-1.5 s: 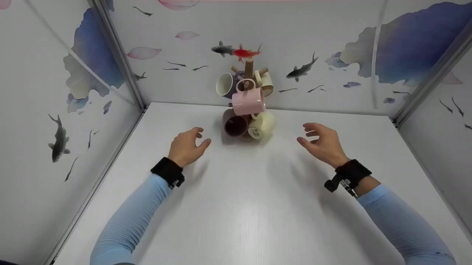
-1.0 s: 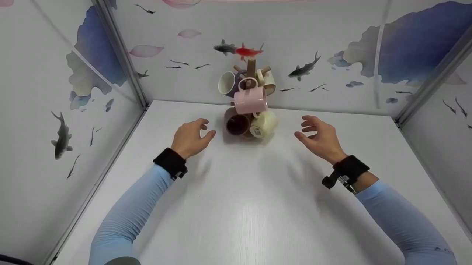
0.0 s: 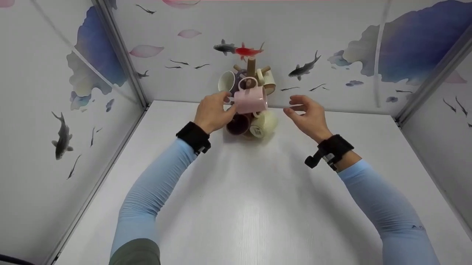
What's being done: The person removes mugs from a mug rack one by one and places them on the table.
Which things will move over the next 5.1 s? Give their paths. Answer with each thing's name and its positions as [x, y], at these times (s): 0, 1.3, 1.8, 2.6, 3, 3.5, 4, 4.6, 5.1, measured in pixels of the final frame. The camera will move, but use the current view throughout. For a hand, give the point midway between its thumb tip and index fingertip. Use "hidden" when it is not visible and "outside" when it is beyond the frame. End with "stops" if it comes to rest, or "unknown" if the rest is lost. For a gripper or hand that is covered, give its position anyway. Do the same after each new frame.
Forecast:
wooden mug rack: [250, 98] [250, 98] [250, 98] [251, 98] [253, 98] [256, 99] [260, 99] stops
beige mug with angular handle: [268, 82] [268, 82] [268, 82] [268, 84] [270, 86] [272, 88] [275, 93] stops
pale yellow mug with ring handle: [263, 124] [263, 124] [263, 124] [263, 125] [263, 126] [262, 129] [261, 132] stops
left hand: [238, 103] [252, 89] [254, 86] [253, 87] [253, 85] [255, 82] [257, 83] [257, 86] [253, 85]
right hand: [290, 106] [279, 78] [272, 70] [270, 71] [273, 72] [276, 76] [279, 81] [280, 80] [290, 77]

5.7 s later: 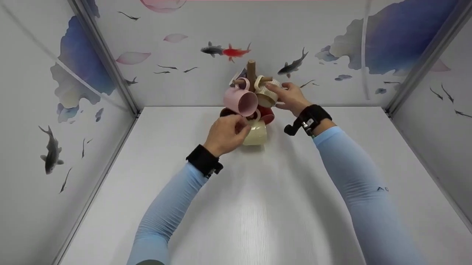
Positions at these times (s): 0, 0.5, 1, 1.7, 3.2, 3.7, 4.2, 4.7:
beige mug with angular handle: [268, 93] [267, 94] [267, 94] [270, 93] [280, 93] [281, 98] [278, 102] [273, 111]
left hand: [251, 129] [252, 159] [250, 164] [253, 168] [253, 170] [253, 168] [251, 150] [248, 138]
right hand: [278, 86] [267, 88] [267, 88] [271, 85] [281, 87] [279, 93] [275, 98] [270, 107]

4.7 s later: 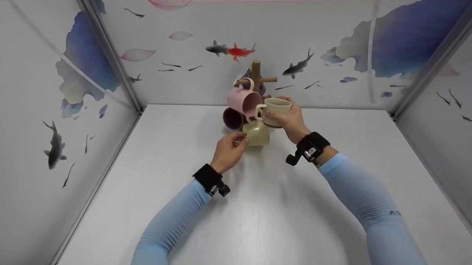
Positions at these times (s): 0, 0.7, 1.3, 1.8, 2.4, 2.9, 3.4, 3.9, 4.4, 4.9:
beige mug with angular handle: [277, 112] [273, 119] [270, 122] [268, 127] [264, 132] [261, 136] [256, 139] [242, 140] [231, 138] [217, 141]
left hand: [251, 138] [258, 124] [260, 126] [259, 133] [255, 140] [253, 143] [248, 147] [234, 148] [224, 147] [209, 150]
right hand: [273, 108] [270, 116] [267, 120] [264, 126] [262, 131] [261, 137] [263, 142] [278, 139] [291, 135] [299, 134]

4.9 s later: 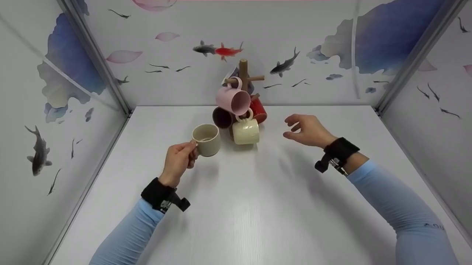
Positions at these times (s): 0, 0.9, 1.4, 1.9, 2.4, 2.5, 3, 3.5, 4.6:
beige mug with angular handle: [206, 140] [180, 150] [169, 158] [165, 164] [157, 172] stops
left hand: [200, 150] [177, 165] [167, 174] [163, 180] [156, 186] [156, 186] [158, 189] [160, 190] [154, 170]
right hand: [287, 131] [290, 136] [289, 139] [289, 140] [287, 142] [287, 143] [286, 145] [283, 146] [282, 147]

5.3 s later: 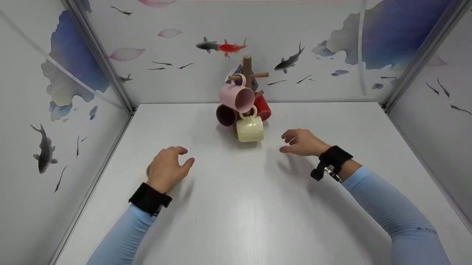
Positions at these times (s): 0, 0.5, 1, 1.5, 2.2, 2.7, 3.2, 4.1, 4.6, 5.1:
pale yellow mug with ring handle: [250, 129] [250, 129] [250, 129] [250, 129] [250, 129] [250, 130] [258, 129] [265, 125] stops
left hand: [194, 157] [214, 155] [226, 156] [241, 167] [241, 170] stops
right hand: [284, 145] [280, 145] [273, 139] [270, 132] [260, 129] [258, 130] [266, 127] [269, 117] stops

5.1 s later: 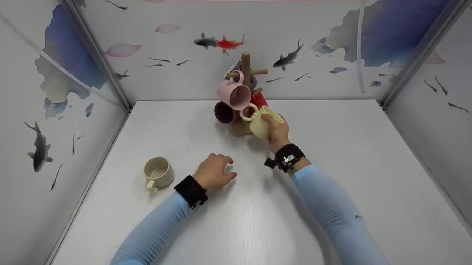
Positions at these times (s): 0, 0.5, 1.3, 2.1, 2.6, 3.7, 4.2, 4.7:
pale yellow mug with ring handle: [265, 122] [268, 123] [267, 125] [264, 132] [262, 135] [255, 142] [253, 146] [252, 149]
left hand: [238, 169] [238, 169] [239, 167] [240, 155] [238, 148] [240, 148] [242, 153] [239, 157]
right hand: [268, 115] [270, 116] [269, 118] [265, 125] [261, 129] [254, 139] [252, 142] [251, 145]

